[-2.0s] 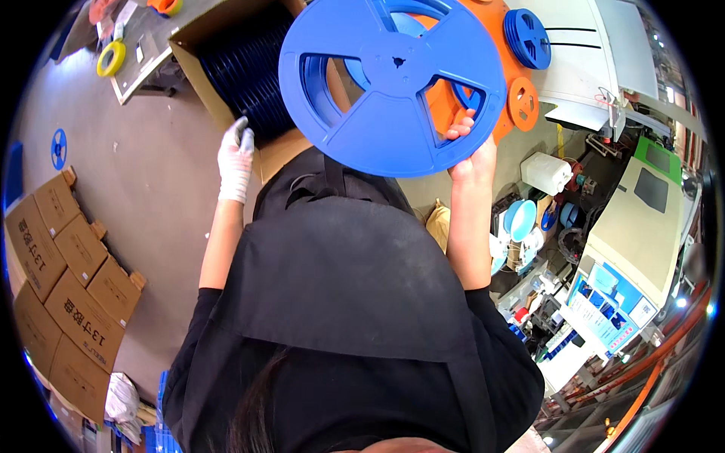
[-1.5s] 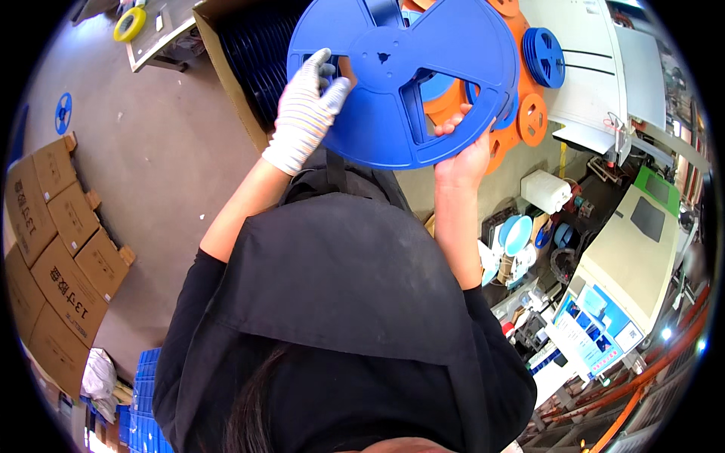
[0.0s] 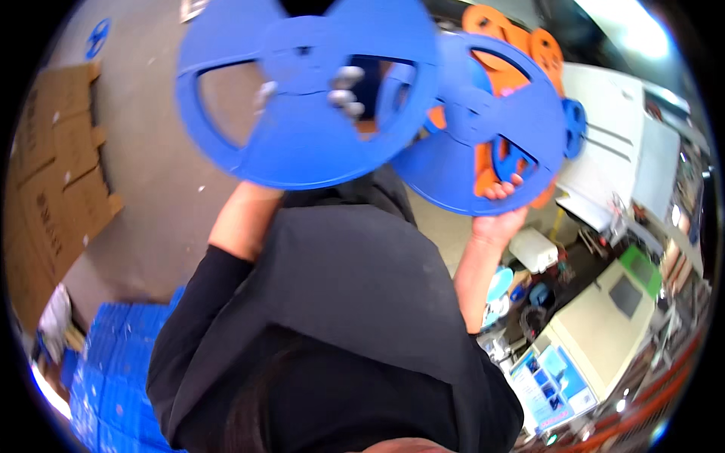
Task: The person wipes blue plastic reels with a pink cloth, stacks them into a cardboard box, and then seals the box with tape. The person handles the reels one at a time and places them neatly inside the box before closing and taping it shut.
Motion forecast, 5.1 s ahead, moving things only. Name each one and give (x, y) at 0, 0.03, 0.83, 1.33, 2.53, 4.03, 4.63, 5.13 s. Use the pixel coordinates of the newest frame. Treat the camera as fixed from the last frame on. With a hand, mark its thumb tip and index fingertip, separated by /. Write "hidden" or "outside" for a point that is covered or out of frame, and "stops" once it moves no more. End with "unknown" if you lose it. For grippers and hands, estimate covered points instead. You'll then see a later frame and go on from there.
blue plastic reel: (304, 54) (295, 53) (239, 58) (361, 62) (333, 89) (245, 126) (275, 108) (283, 95)
blue plastic reel: (476, 116) (472, 113) (465, 92) (409, 57) (343, 76) (262, 121) (294, 102) (299, 93)
left hand: (273, 86)/(351, 74) (266, 86)/(342, 69) (222, 92)/(272, 58) (376, 76)/(417, 73) (318, 104)/(362, 96) (268, 143)/(283, 131) (302, 119)/(289, 116) (306, 96)/(295, 96)
right hand: (527, 188)/(515, 177) (526, 189)/(515, 177) (525, 173)/(512, 161) (340, 160)/(362, 96) (354, 123)/(348, 64) (398, 97)/(404, 86) (314, 113)/(299, 100) (322, 107)/(301, 100)

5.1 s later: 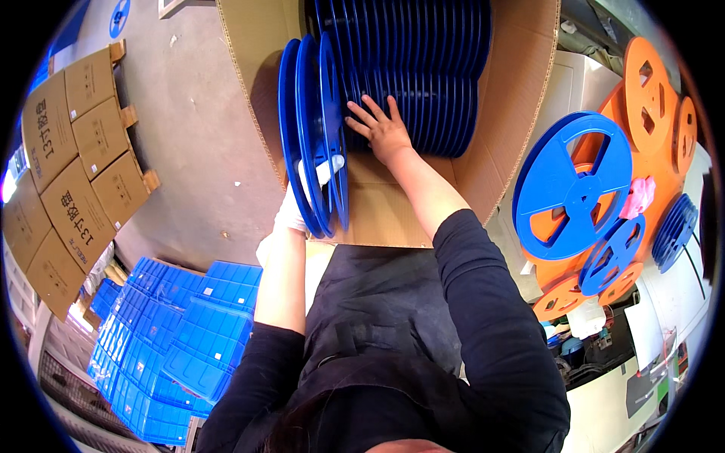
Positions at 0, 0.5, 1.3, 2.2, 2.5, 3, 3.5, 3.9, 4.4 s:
blue plastic reel: (299, 138) (284, 119) (303, 30) hidden hidden hidden hidden hidden hidden
blue plastic reel: (612, 256) (612, 256) (612, 256) (616, 261) (622, 324) (592, 356) (578, 359) (596, 361) hidden
left hand: (334, 148)/(323, 133) (323, 129)/(306, 111) (319, 168)/(305, 148) (430, 261)/(429, 235) (457, 273)/(460, 244) (368, 238)/(372, 197) (354, 242)/(361, 199) (352, 230)/(357, 192) (335, 260)/(326, 239)
right hand: (377, 132)/(346, 118) (385, 131)/(351, 118) (369, 140)/(344, 115) (587, 258)/(597, 254) (604, 375)/(607, 363) (574, 401)/(576, 396) (562, 409)/(563, 401) (578, 414)/(580, 406) (696, 181)/(691, 164)

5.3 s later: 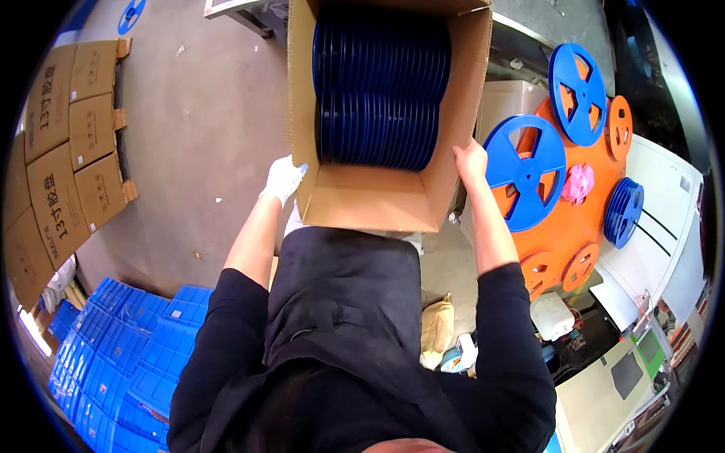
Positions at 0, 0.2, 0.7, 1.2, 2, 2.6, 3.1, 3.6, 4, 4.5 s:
open cardboard box: (379, 104) (369, 130) (368, 144) (368, 144) (368, 140) (367, 124) stops
left hand: (302, 167)/(299, 161) (292, 195)/(294, 187) (282, 220)/(283, 207) (293, 222)/(290, 214) (266, 211)/(269, 185) (266, 194)/(277, 178) (279, 206)/(280, 192) stops
right hand: (452, 148)/(459, 142) (442, 181)/(451, 173) (426, 236)/(435, 237) (416, 230)/(421, 233) (414, 227)/(424, 224) (397, 181)/(416, 174) (411, 135)/(431, 128) (419, 126)/(424, 124) (418, 127)/(417, 116) (408, 119)/(406, 114)

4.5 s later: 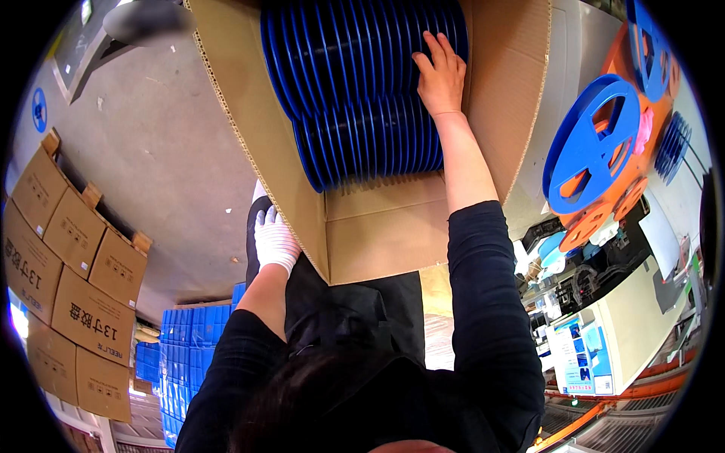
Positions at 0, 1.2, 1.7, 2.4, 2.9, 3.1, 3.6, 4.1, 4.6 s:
blue plastic reel: (648, 48) (648, 48) (648, 48) (648, 48) (648, 48) (648, 48) (648, 48) (648, 48) (670, 84)
left hand: (299, 222)/(291, 205) (293, 227)/(288, 209) (290, 230)/(289, 212) (291, 230)/(288, 212) (291, 229)/(288, 212) (291, 230)/(288, 211) (288, 227)/(285, 210) (294, 205)/(285, 189) (273, 193)/(276, 189)
right hand: (422, 64)/(419, 58) (382, 65)/(383, 62) (367, 65)/(365, 62) (338, 70)/(340, 66) (315, 73)/(316, 68) (311, 74)/(308, 69) (299, 83)/(302, 71) (597, 143)/(628, 144) unknown

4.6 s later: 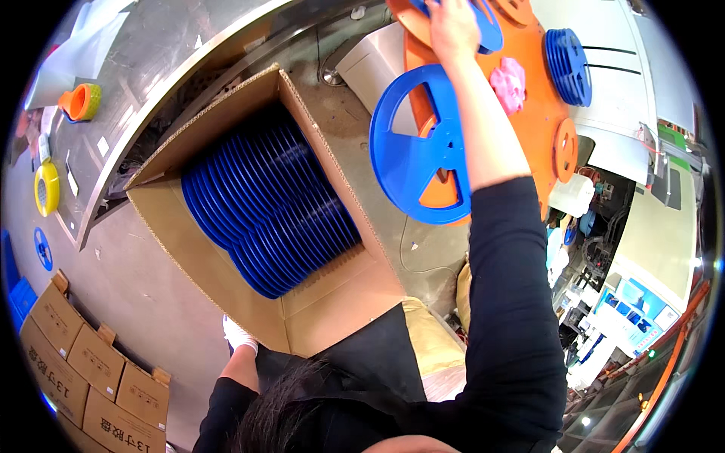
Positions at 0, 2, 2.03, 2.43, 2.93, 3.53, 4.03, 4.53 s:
blue plastic reel: (467, 16) (211, 302) (213, 301) (222, 266) (261, 261) (265, 261) (255, 262) (247, 275)
left hand: (240, 308)/(243, 304) (204, 321)/(242, 285) (200, 324)/(236, 295) (190, 304)/(247, 269) (215, 285)/(275, 268) (282, 271)/(259, 278) (297, 285)/(296, 270) (327, 304)/(310, 291)
right hand: (433, 11)/outside (301, 414)/(297, 332) (317, 394)/(322, 312) (316, 354)/(301, 313) (332, 339)/(323, 319) (344, 308)/(332, 310) (289, 286)/(283, 296) (305, 303)/(307, 275)

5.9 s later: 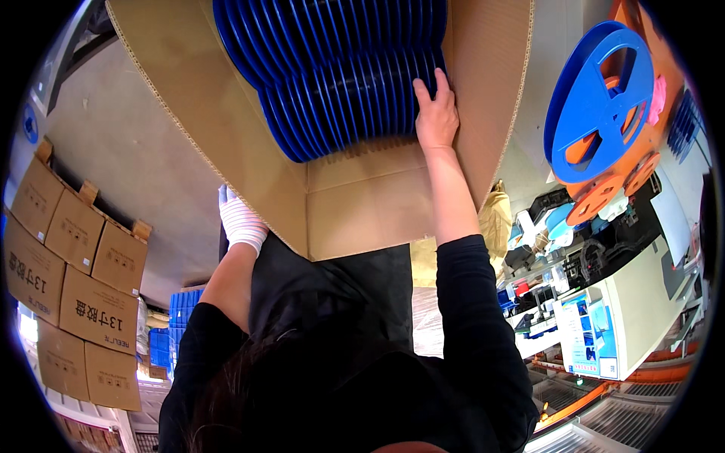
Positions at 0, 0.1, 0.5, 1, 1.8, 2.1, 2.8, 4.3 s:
left hand: (263, 191)/(252, 174) (263, 191)/(251, 173) (268, 192)/(255, 173) (273, 193)/(260, 173) (277, 199)/(258, 172) (276, 201)/(256, 172) (272, 200)/(257, 171) (268, 198)/(255, 169)
right hand: (428, 98)/(423, 85) (426, 102)/(418, 88) (412, 97)/(409, 93) (397, 98)/(393, 97) (376, 104)/(375, 100) (367, 103)/(361, 101) (348, 110)/(341, 107) (301, 122)/(293, 116)

